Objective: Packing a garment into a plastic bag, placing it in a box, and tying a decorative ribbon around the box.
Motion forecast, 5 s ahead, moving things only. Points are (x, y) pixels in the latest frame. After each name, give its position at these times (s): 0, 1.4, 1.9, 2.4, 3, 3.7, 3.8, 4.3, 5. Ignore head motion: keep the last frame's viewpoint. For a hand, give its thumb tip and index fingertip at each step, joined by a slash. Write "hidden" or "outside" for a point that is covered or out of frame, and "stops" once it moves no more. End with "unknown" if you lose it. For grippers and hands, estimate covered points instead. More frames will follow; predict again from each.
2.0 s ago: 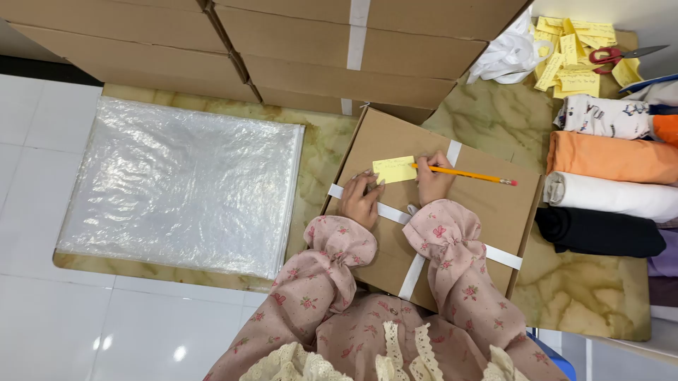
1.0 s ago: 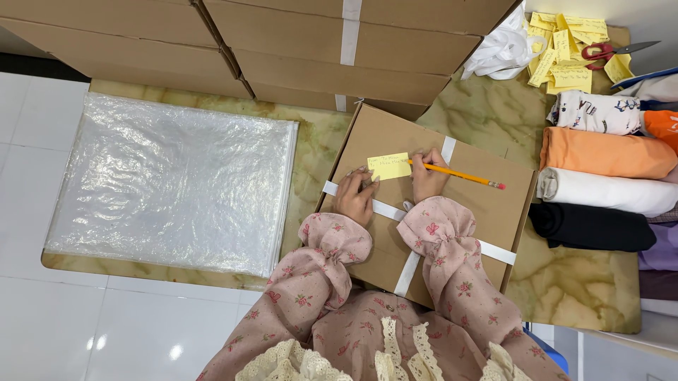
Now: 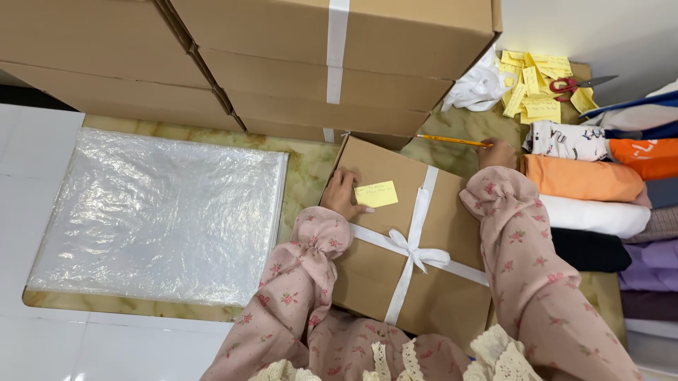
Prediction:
yellow paper note: (376, 194) (417, 218) (456, 238) (452, 253) (445, 256) (446, 253) (446, 253) (452, 258) (521, 284)
cardboard box with white ribbon: (411, 238) (409, 240) (404, 245) (406, 250) (406, 250) (406, 250) (406, 250) (406, 249) (458, 290)
left hand: (370, 213)/(358, 183) (405, 221)/(404, 202) (422, 249)/(424, 238) (418, 253)/(414, 249) (411, 251)/(406, 246) (357, 205)/(349, 192) (333, 203)/(314, 181) (319, 238)/(315, 208) (343, 302)/(334, 269)
right hand: (478, 150)/(482, 143) (433, 229)/(443, 201) (467, 238)/(470, 232) (464, 256)/(467, 249) (456, 257)/(459, 250) (500, 258)/(508, 255) (491, 261)/(495, 262) (487, 275)/(477, 265) (571, 307)/(548, 287)

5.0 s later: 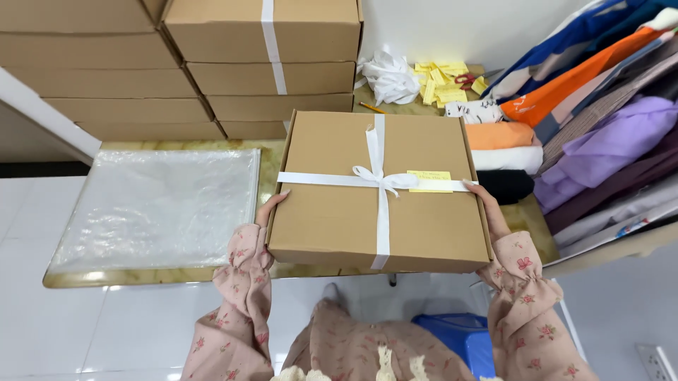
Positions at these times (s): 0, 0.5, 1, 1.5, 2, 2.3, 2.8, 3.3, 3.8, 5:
yellow paper note: (429, 181) (419, 156) (429, 91) outside outside outside outside stops
cardboard box with white ribbon: (380, 185) (363, 170) (355, 115) outside outside outside outside outside outside outside
left hand: (294, 194)/(294, 196) (254, 201)/(265, 196) (185, 148)/(218, 142) (137, 68)/(150, 59) (180, 39)/(136, 20) (189, 34)/(148, 21) (200, 41)/(151, 32) (224, 39)/(190, 5) (240, 69)/(215, 36) (244, 64)/(232, 33)
right hand: (462, 184)/(455, 185) (476, 193)/(459, 194) (494, 141)/(474, 131) (430, 30)/(417, 31) outside outside outside (334, 19)/outside (325, 37)/(363, 13) (334, 26)/(360, 10)

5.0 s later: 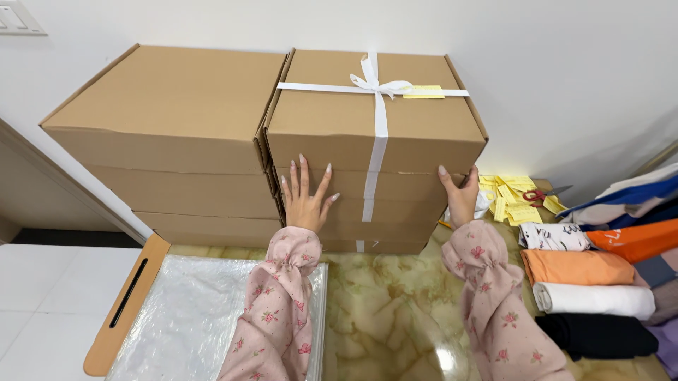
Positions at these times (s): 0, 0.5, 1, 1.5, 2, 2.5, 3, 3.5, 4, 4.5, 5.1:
clear plastic zip bag: (207, 323) (207, 323) (207, 323) (207, 323) (225, 324) (229, 326) (226, 328) (232, 326) (350, 343) (388, 347) (386, 352)
left hand: (337, 195)/(333, 169) (351, 228)/(335, 199) (374, 323)/(371, 308) (354, 346)/(350, 358) (326, 346)/(314, 341) (327, 348)/(319, 334) (311, 339)/(310, 340) (325, 323)/(320, 324) (448, 364)/(447, 354) (458, 278)/(465, 272) (454, 288)/(455, 292)
right hand: (436, 167)/(462, 153) (490, 204)/(512, 188) (576, 317)/(577, 340) (506, 354)/(515, 373) (429, 366)/(430, 374) (408, 369)/(408, 375) (391, 373)/(390, 377) (388, 360)/(382, 360) (441, 326)/(436, 314) (474, 328)/(464, 313) (466, 294)/(468, 296)

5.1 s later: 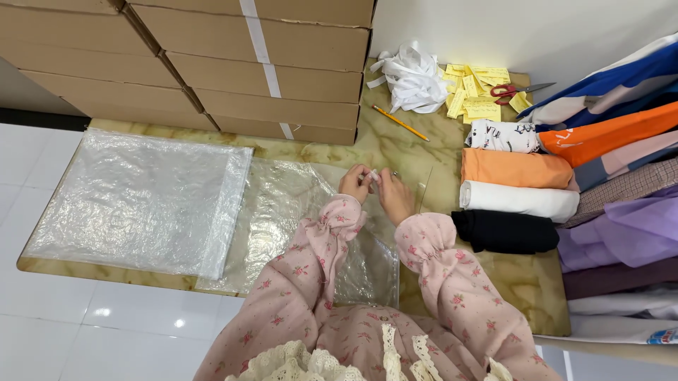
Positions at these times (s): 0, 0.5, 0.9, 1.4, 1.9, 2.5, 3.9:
clear plastic zip bag: (302, 228) (321, 223) (318, 222) (309, 221) (310, 213) (296, 215) (225, 203)
left hand: (371, 173)/(371, 177) (312, 147)/(314, 147) (270, 142)/(275, 144) (316, 179)/(308, 168) (298, 207)/(284, 197) (223, 202)/(218, 208) (296, 197)/(294, 196)
right hand: (376, 178)/(381, 181) (378, 202)/(386, 202) (411, 227)/(415, 225) (374, 211)/(377, 210) (375, 195)/(374, 200) (373, 203)/(370, 209) (303, 207)/(303, 207)

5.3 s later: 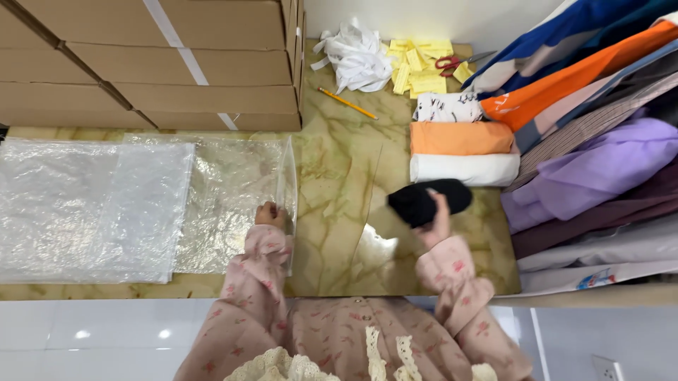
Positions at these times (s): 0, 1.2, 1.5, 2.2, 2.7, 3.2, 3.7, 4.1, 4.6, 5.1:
clear plastic zip bag: (207, 203) (233, 197) (200, 195) (181, 206) (252, 230) (331, 228) (335, 224) (340, 217) (336, 205) (315, 208)
rolled black garment: (429, 201) (267, 199) (215, 200) (162, 218) (223, 243) (292, 269) (307, 217) (297, 186) (301, 142) (265, 157)
left hand: (283, 209)/(278, 210) (258, 195)/(261, 195) (168, 229)/(147, 237) (143, 235)/(113, 241) (206, 235)/(173, 228) (279, 246)/(272, 242) (275, 250)/(274, 250) (288, 217)/(282, 219) (281, 213)/(271, 216) (267, 233)/(267, 242)
right hand: (429, 178)/(421, 192) (299, 213)/(307, 209) (231, 202)/(237, 202) (189, 228)/(198, 224) (250, 244)/(251, 240) (296, 244)/(293, 254) (304, 203)/(305, 210) (295, 178)/(305, 182) (300, 137)/(318, 150) (348, 249)/(347, 235)

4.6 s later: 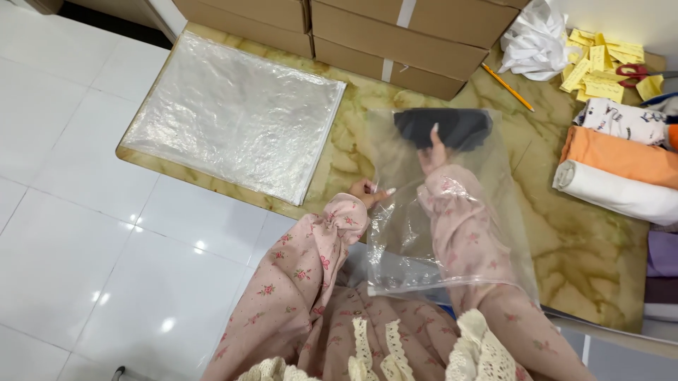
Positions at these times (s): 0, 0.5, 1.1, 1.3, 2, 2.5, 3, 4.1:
clear plastic zip bag: (445, 201) (431, 198) (417, 195) (424, 196) (431, 204) (421, 200) (416, 186) (396, 194)
rolled black garment: (443, 128) (423, 136) (423, 136) (423, 136) (423, 136) (423, 136) (423, 136) (410, 145)
left hand: (389, 191)/(375, 190) (371, 205)/(362, 213) (358, 240)/(352, 240) (349, 232)/(346, 234) (354, 252)/(362, 262) (369, 256)/(368, 272) (333, 245)/(322, 262) (322, 204)/(320, 202)
right hand: (432, 121)/(437, 138) (465, 252)/(459, 236) (481, 271)/(484, 265) (512, 268)/(507, 267) (355, 270)/(354, 287) (380, 262)/(370, 269) (502, 259)/(491, 262) (459, 220)/(464, 225)

